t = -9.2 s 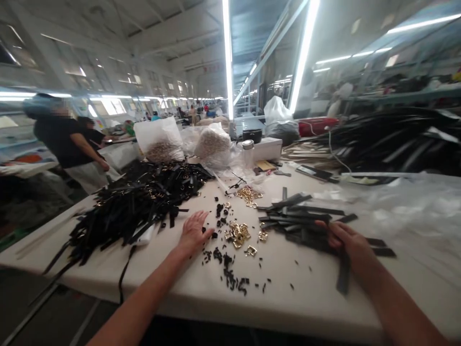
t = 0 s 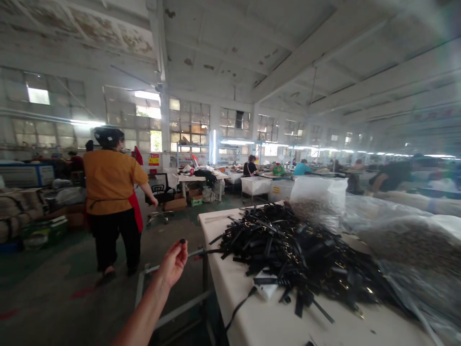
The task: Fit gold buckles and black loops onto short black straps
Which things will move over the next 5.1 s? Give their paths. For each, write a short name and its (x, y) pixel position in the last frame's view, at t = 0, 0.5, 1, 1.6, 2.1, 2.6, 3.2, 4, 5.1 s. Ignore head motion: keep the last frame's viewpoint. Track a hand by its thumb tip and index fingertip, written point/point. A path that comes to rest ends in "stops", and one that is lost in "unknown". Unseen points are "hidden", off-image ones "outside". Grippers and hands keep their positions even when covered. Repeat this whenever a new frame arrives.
small black loop: (183, 241) (205, 263) (257, 331) outside outside outside outside hidden hidden
left hand: (183, 247)/(180, 241) (205, 272)/(203, 264) (257, 335)/(248, 321) outside outside outside outside outside outside

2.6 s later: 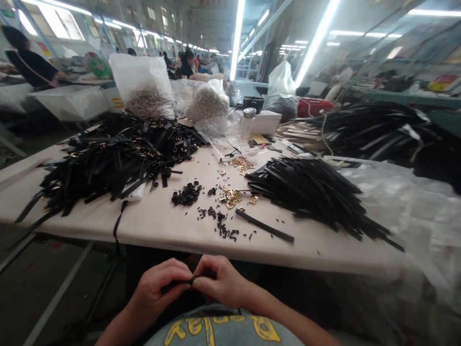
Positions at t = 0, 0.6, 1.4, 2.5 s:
short black strap: (194, 281) (213, 262) (257, 232) (272, 232)
small black loop: (192, 281) (209, 261) hidden hidden
left hand: (185, 281)/(192, 281) (205, 260)/(206, 258) (216, 220)/(214, 208) (225, 194)/(223, 196)
right hand: (194, 286)/(195, 282) (212, 274)/(214, 269) (256, 236)/(256, 242) (264, 216)/(258, 223)

